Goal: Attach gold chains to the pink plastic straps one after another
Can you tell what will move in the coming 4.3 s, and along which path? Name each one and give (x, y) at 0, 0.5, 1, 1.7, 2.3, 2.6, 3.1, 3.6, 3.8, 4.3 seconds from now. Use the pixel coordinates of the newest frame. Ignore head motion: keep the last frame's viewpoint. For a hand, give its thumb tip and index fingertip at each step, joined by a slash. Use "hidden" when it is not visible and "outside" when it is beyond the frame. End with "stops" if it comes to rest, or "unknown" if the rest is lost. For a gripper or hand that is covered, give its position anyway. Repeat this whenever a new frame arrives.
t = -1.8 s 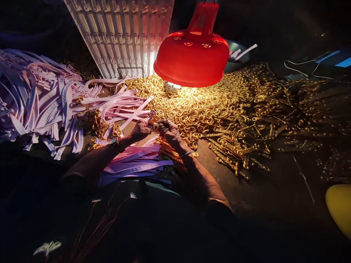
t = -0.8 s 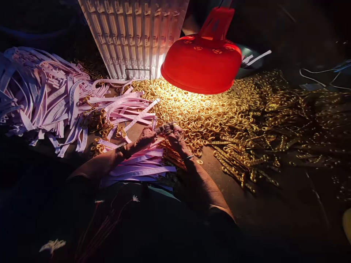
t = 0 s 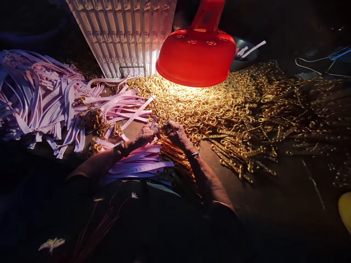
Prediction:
pink plastic strap: (153, 125) (156, 127) (130, 143) (150, 131) (151, 134) (149, 128) (148, 173) (155, 165) stops
gold chain: (163, 129) (165, 132) (165, 126) (167, 125) (166, 128) (166, 125) (165, 165) (156, 170) (156, 167) (156, 173)
left hand: (162, 131)/(160, 134) (166, 133)/(164, 131) (162, 124)/(159, 125) (165, 120)/(155, 126) (167, 132)/(162, 133) (168, 128)/(161, 132) (160, 167)/(154, 169) (158, 169)/(150, 172) (157, 163)/(151, 168) (156, 174)/(150, 176)
right hand: (165, 126)/(168, 130) (162, 127)/(166, 132) (180, 111)/(176, 114) (167, 118)/(169, 126) (164, 121)/(169, 130) (163, 124)/(166, 125) (157, 170)/(162, 169) (150, 173)/(155, 173) (149, 169)/(155, 169) unknown

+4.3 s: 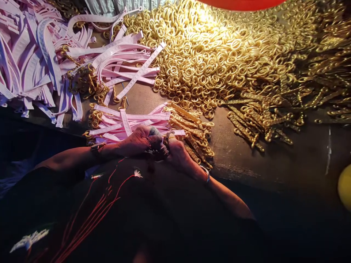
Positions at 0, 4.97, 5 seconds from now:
pink plastic strap: (141, 71) (160, 84) (160, 84)
left hand: (167, 144)/(160, 146) (179, 84)/(173, 91) (179, 85)/(172, 92)

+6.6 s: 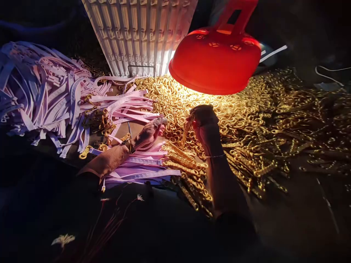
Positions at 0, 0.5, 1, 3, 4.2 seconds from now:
pink plastic strap: (134, 148) (155, 135) (156, 138) (157, 177) (153, 172)
gold chain: (186, 131) (171, 130) (173, 132) (165, 174) (168, 156)
left hand: (164, 117)/(164, 121) (173, 125)/(160, 130) (176, 131)/(163, 136) unknown

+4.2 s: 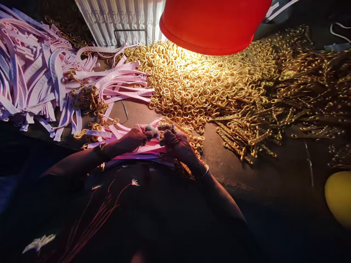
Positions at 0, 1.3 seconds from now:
pink plastic strap: (151, 145) (153, 134)
left hand: (163, 134)/(153, 137) (159, 128)/(148, 133)
right hand: (164, 129)/(159, 139) (155, 138)/(155, 133)

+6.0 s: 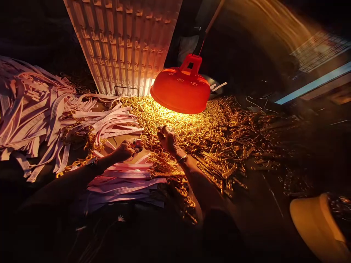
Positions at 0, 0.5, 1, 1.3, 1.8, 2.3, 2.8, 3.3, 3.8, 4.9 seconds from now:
pink plastic strap: (131, 149) (130, 149) (128, 152) (136, 154) (137, 152) (138, 152) (138, 143) (121, 158) hidden (137, 147)
gold chain: (163, 134) (174, 120) (177, 123) (155, 148) (151, 148) (148, 151) (151, 144) (158, 144) (149, 142) (149, 143)
left hand: (146, 150)/(143, 149) (145, 149)/(142, 148) (146, 148)/(142, 150) (149, 150)/(148, 151) (150, 149)/(147, 152) (148, 153)/(141, 157) (150, 143)/(141, 147) (147, 138)/(142, 145) unknown
right hand: (157, 133)/(156, 131) (169, 115)/(167, 115) (166, 123)/(166, 120) (155, 143)/(154, 140) (152, 148)/(152, 146) (148, 149)/(153, 155) (147, 143)/(150, 145) (167, 119)/(163, 124) (149, 138)/(151, 142) (150, 136)/(151, 140)

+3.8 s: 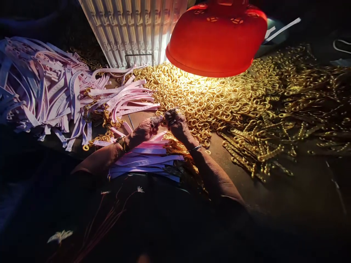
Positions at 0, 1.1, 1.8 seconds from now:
pink plastic strap: hidden (152, 124) (159, 165)
gold chain: (165, 118) (165, 120) (170, 162)
right hand: (164, 113)/(167, 118) (166, 111)/(168, 116) (160, 169)/(165, 166)

